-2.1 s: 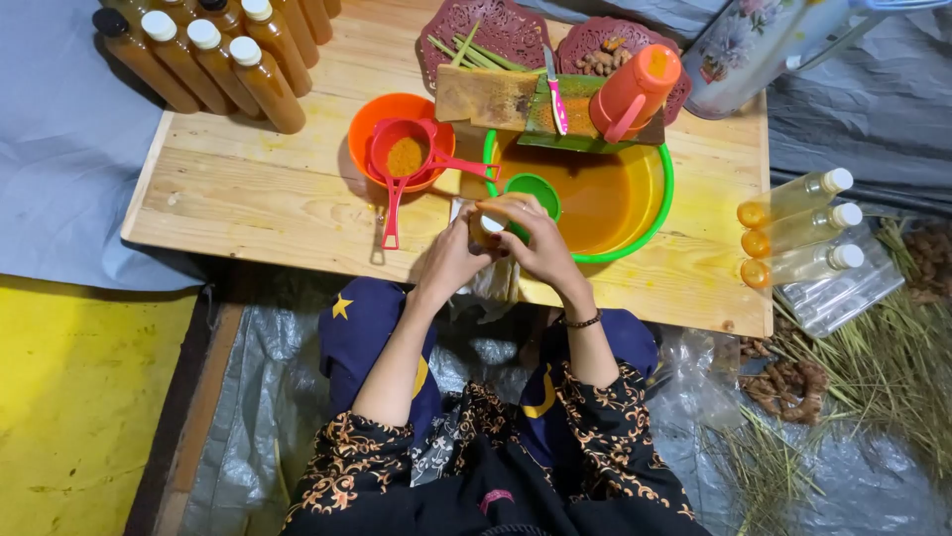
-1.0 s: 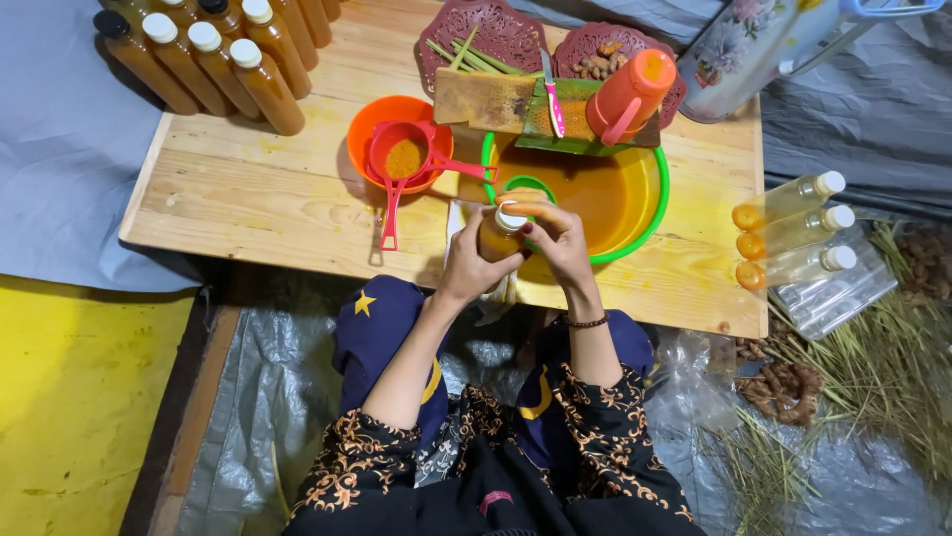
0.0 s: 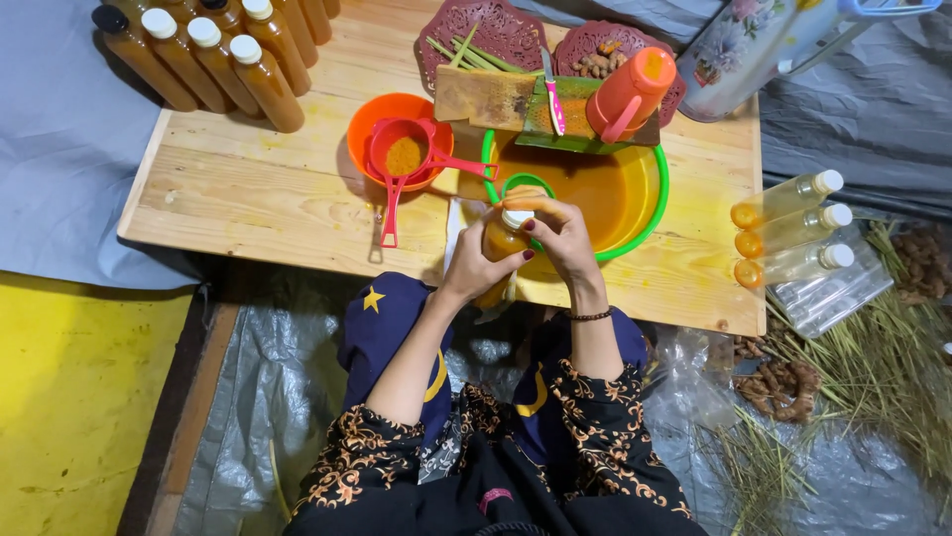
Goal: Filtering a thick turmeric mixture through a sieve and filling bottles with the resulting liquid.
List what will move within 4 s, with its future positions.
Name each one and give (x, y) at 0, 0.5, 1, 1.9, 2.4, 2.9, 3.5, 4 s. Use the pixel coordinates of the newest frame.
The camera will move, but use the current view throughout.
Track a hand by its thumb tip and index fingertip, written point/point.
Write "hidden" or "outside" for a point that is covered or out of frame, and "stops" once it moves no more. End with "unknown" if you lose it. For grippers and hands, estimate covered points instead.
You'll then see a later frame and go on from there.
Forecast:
white-capped bottle of turmeric drink: (501, 253) (494, 231) (506, 278) (502, 259) (500, 273) (499, 277) (495, 271) (496, 282)
left hand: (534, 260)/(514, 220) (522, 243)/(495, 212) (535, 273)/(540, 246) (532, 260)/(519, 228) (529, 263)/(525, 249) (529, 265)/(525, 245) (523, 255)/(515, 244) (517, 255)/(527, 253)
right hand: (521, 227)/(507, 210) (502, 212)/(500, 190) (545, 232)/(513, 221) (515, 229)/(507, 211) (530, 219)/(509, 204) (525, 226)/(509, 217) (519, 217)/(502, 196) (534, 225)/(502, 220)

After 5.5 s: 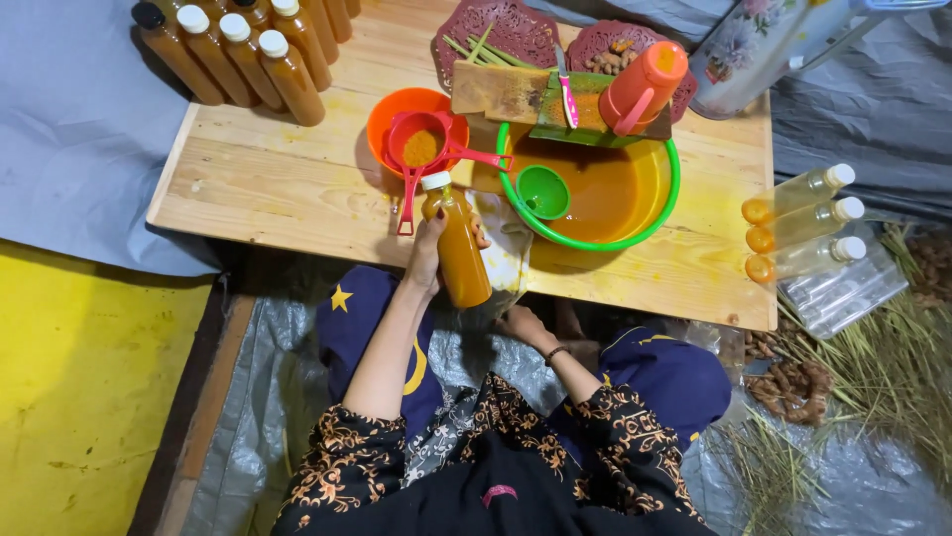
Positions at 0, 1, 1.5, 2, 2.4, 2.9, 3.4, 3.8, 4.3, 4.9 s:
white-capped bottle of turmeric drink: (455, 243) (450, 224) (456, 210) (453, 207) (453, 210) (451, 230) (451, 224) (461, 224) stops
white wiping tissue: hidden (488, 271) (484, 255) (486, 254) (496, 254) (506, 245) (487, 248) (482, 256) (485, 274) (494, 262)
left hand: (443, 208)/(467, 208) (453, 194)/(431, 192) (447, 201)/(450, 192) (460, 208)/(439, 193) (457, 202)/(436, 189) (450, 207)/(427, 194) (432, 195)/(435, 188) (435, 198)/(449, 194) (434, 204)/(436, 197) (454, 189)/(456, 198)
right hand: (493, 323)/(502, 322) (486, 267)/(486, 242) (502, 237)/(499, 217) (478, 246)/(491, 227) (518, 234)/(522, 225) (508, 244)/(510, 221) (471, 252)/(490, 220) (465, 251)/(473, 237) (475, 243)/(485, 222) (480, 240)/(481, 235)

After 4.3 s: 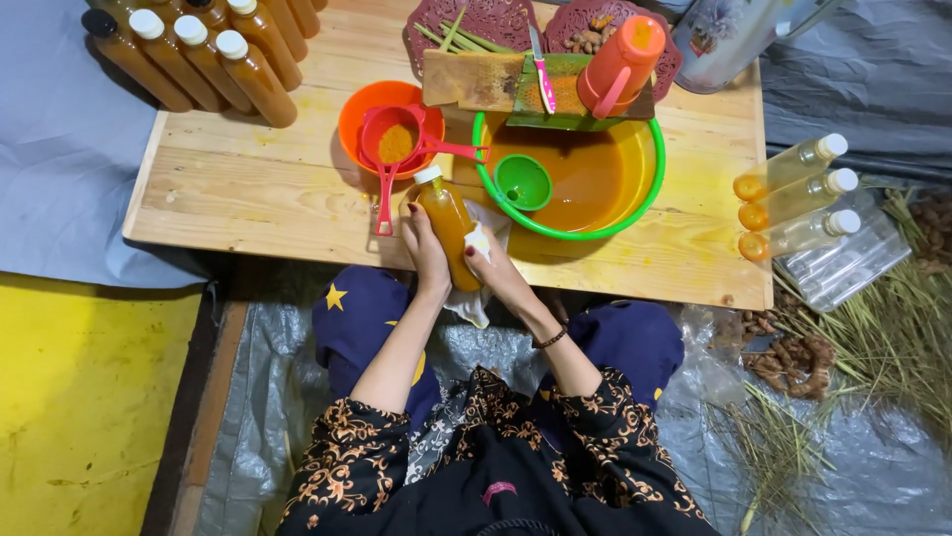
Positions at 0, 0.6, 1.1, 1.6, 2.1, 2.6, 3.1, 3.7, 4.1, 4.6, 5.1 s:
white-capped bottle of turmeric drink: (449, 228) (448, 231) (444, 224) (439, 235) (454, 225) (450, 217) (460, 235) (461, 223) (460, 224) (482, 241) (484, 250)
white wiping tissue: (473, 275) (481, 263) (469, 263) (475, 270) (474, 263) (476, 263) (493, 286) (487, 281) (481, 257) (484, 261) (499, 281)
left hand: (417, 207)/(421, 199) (434, 192)/(438, 200) (410, 191)/(430, 192) (393, 192)/(430, 195) (436, 196)/(435, 188) (455, 202)/(409, 165) (439, 210)/(425, 170) (445, 210)/(440, 184) (436, 205)/(435, 184) (448, 221)/(473, 199) (468, 230)/(471, 202)
right hand: (459, 245)/(471, 222) (465, 242)/(467, 236) (446, 256)/(458, 239) (466, 242)/(463, 230) (454, 258)/(462, 234) (448, 257)/(465, 222) (486, 226)/(473, 225) (484, 230)/(472, 246) (485, 252)/(490, 211) (460, 243)/(520, 190) (517, 224)/(524, 190)

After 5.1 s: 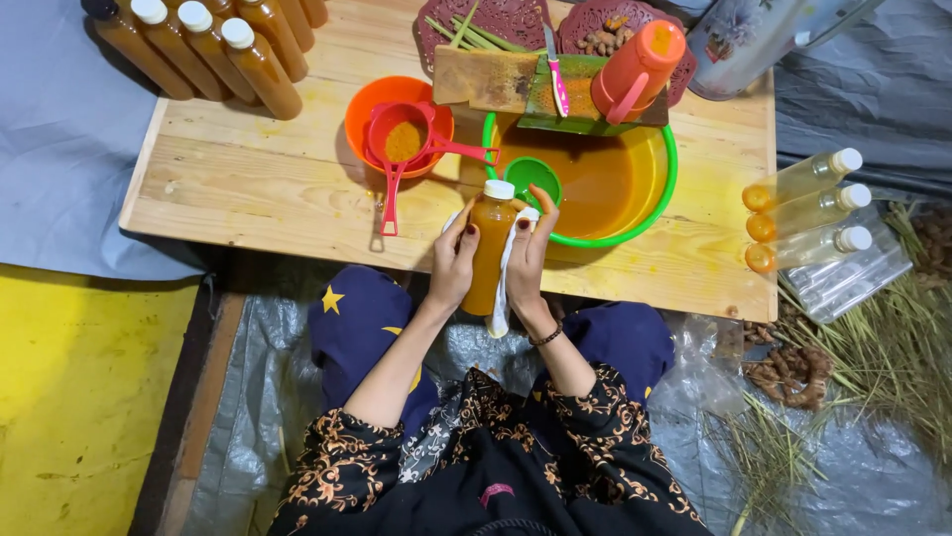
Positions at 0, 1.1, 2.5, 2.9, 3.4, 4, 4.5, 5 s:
white-capped bottle of turmeric drink: (489, 247) (488, 244) (487, 253) (488, 245) (483, 244) (452, 235) (429, 222) (419, 226)
white wiping tissue: (504, 278) (500, 281) (514, 260) (501, 252) (497, 251) (472, 257) (459, 255) (451, 256)
left hand: (474, 225)/(477, 197) (474, 233)/(448, 179) (499, 251)/(488, 213) (475, 243)/(457, 187) (473, 260)/(453, 195) (424, 242)/(399, 186) (389, 201)/(375, 172) (408, 205)/(371, 170)
right hand: (525, 222)/(533, 187) (519, 229)/(522, 185) (537, 227)/(523, 203) (503, 245)/(505, 203) (517, 239)/(504, 212) (474, 252)/(471, 219) (435, 272)/(456, 234) (434, 268)/(465, 225)

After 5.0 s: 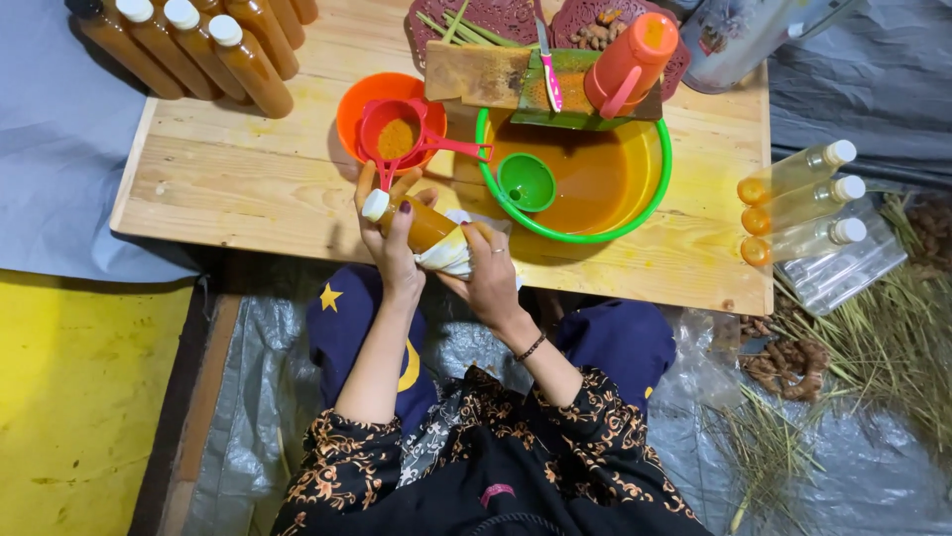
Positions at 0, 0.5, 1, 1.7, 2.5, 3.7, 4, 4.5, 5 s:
white-capped bottle of turmeric drink: (416, 225) (422, 234) (422, 231) (468, 202) (544, 187) (472, 249) (475, 250) (479, 244) (452, 252)
white wiping tissue: (449, 255) (464, 270) (460, 260) (463, 258) (504, 227) (497, 233) (501, 224) (514, 248) (511, 240)
left hand: (405, 204)/(368, 168) (415, 216)/(377, 158) (414, 200)/(384, 164) (399, 206)/(415, 158) (465, 226)/(456, 184) (481, 277)/(464, 182) (480, 275)/(461, 189) (499, 256)/(458, 183) (469, 255)/(424, 170)
right hand: (432, 266)/(463, 224) (449, 263)/(450, 260) (443, 286)/(449, 244) (448, 263)/(472, 209) (496, 234)/(546, 189) (474, 250)/(484, 228) (492, 215)/(509, 247) (522, 196)/(521, 235) (531, 204)/(524, 202)

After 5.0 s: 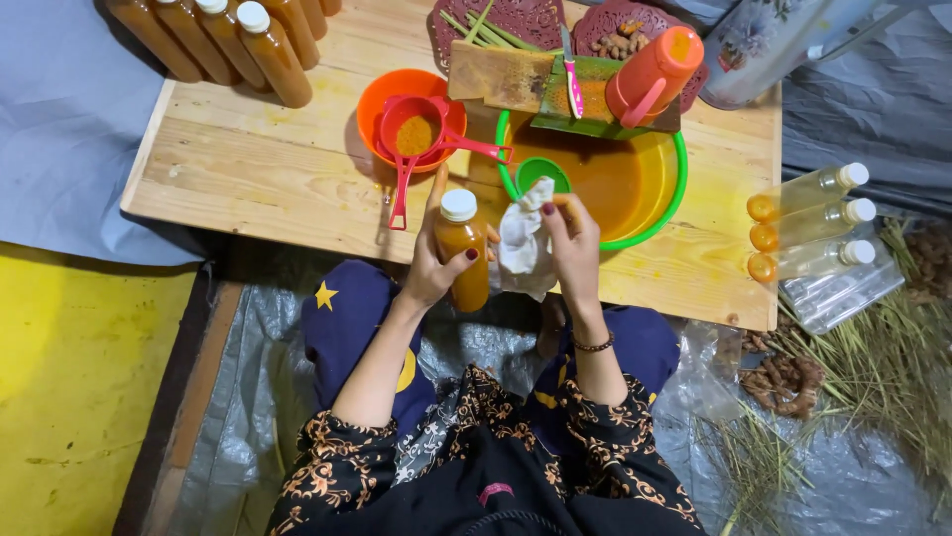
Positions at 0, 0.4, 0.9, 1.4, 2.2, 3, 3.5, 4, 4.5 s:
white-capped bottle of turmeric drink: (463, 250) (449, 247) (469, 234) (476, 236) (473, 229) (412, 224) (477, 226) (496, 231) (499, 254)
white wiping tissue: (522, 241) (501, 236) (520, 216) (506, 221) (509, 248) (468, 227) (461, 210) stops
left hand: (480, 254)/(439, 167) (450, 242)/(436, 168) (499, 253)/(440, 169) (455, 231)/(466, 183) (492, 238)/(444, 179) (403, 210)/(372, 166) (504, 237)/(461, 171) (530, 261)/(516, 191) (524, 284)/(529, 242)
right hand: (543, 206)/(536, 204) (512, 216)/(518, 208) (535, 217)/(536, 208) (499, 236)/(510, 234) (542, 210)/(530, 210) (474, 248)/(465, 231) (478, 221)/(494, 196) (497, 215)/(520, 201) (507, 237)/(516, 215)

